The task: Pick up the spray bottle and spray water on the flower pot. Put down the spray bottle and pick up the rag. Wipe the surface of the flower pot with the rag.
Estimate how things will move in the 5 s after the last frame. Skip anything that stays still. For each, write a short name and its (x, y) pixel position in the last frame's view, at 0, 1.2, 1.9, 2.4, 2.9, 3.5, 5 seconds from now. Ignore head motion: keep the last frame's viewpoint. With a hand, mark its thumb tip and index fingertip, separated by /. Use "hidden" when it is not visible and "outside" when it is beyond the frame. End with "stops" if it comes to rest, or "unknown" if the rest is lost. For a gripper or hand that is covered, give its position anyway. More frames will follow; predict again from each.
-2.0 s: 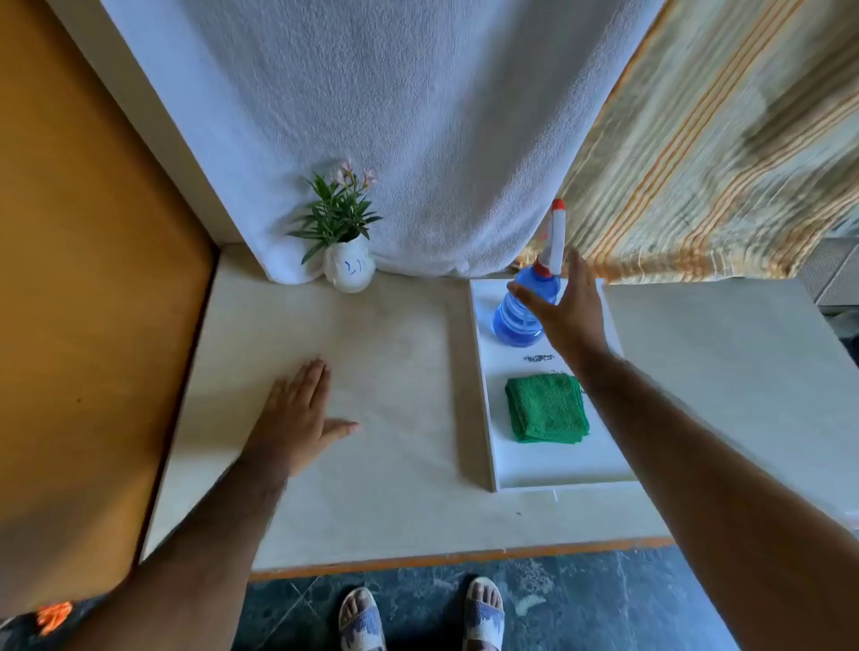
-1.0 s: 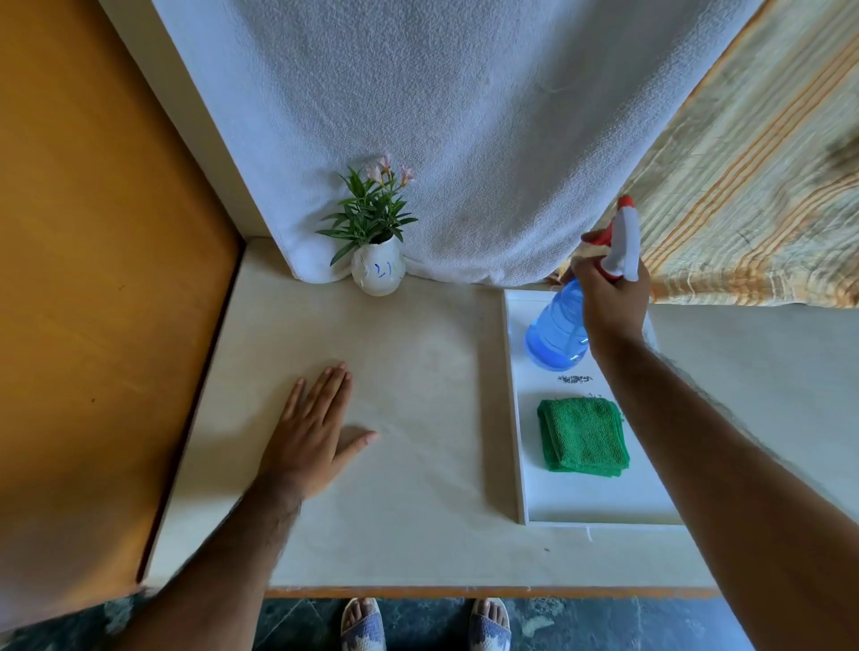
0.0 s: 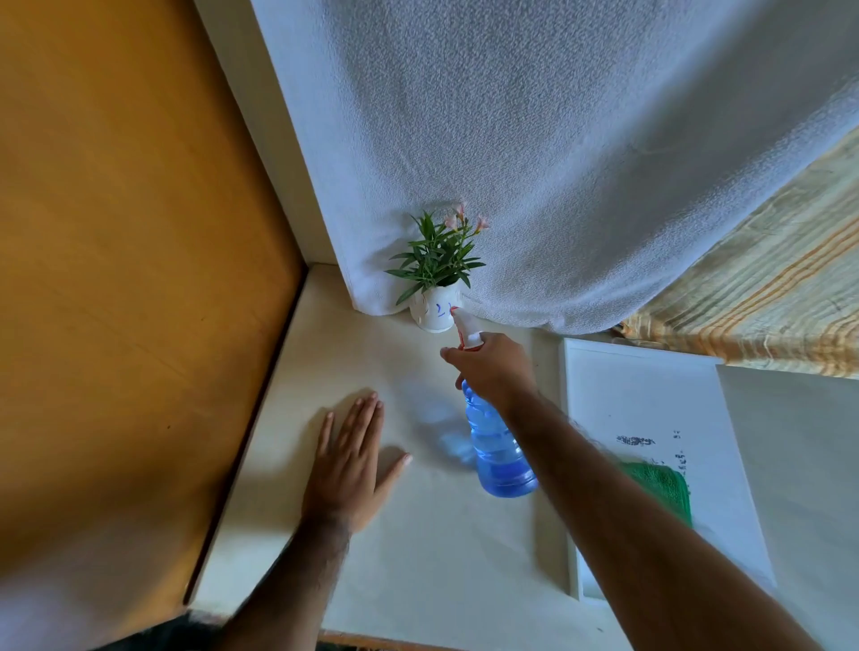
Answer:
blue spray bottle: (491, 419) (498, 423) (640, 358) (642, 380) stops
folded green rag: (658, 493) (658, 493) (658, 493) (658, 493) (658, 493) (641, 502) (436, 324)
right hand: (448, 349)/(459, 365) (461, 351)/(468, 364) (667, 294)/(671, 287) (654, 314)/(675, 317) (641, 400)/(710, 367) (628, 548)/(633, 486) (452, 338)/(435, 317)

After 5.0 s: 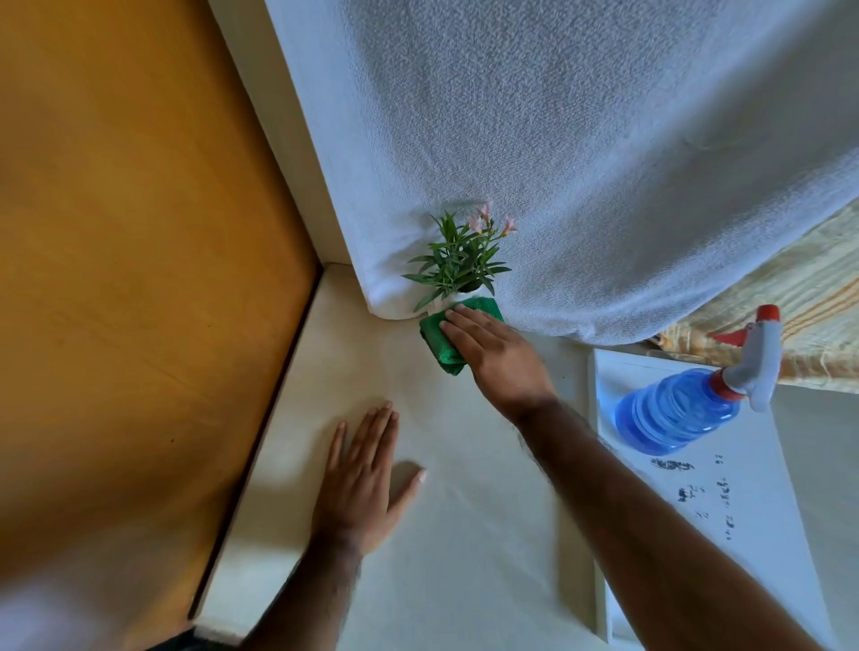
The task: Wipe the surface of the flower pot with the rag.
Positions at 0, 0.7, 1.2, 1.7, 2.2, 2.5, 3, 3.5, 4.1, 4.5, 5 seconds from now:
folded green rag: (456, 333) (458, 338) (462, 352) (461, 344) (470, 341) (473, 337) (475, 332) (475, 334) (465, 321) (469, 358) (621, 491)
right hand: (474, 347)/(455, 324) (475, 353)/(454, 332) (484, 363)/(460, 342) (486, 354)/(459, 336) (496, 356)/(471, 328) (501, 360)/(475, 323) (504, 359)/(479, 316) (505, 362)/(481, 318) (494, 348)/(469, 307) (497, 380)/(473, 343) (649, 517)/(626, 465)

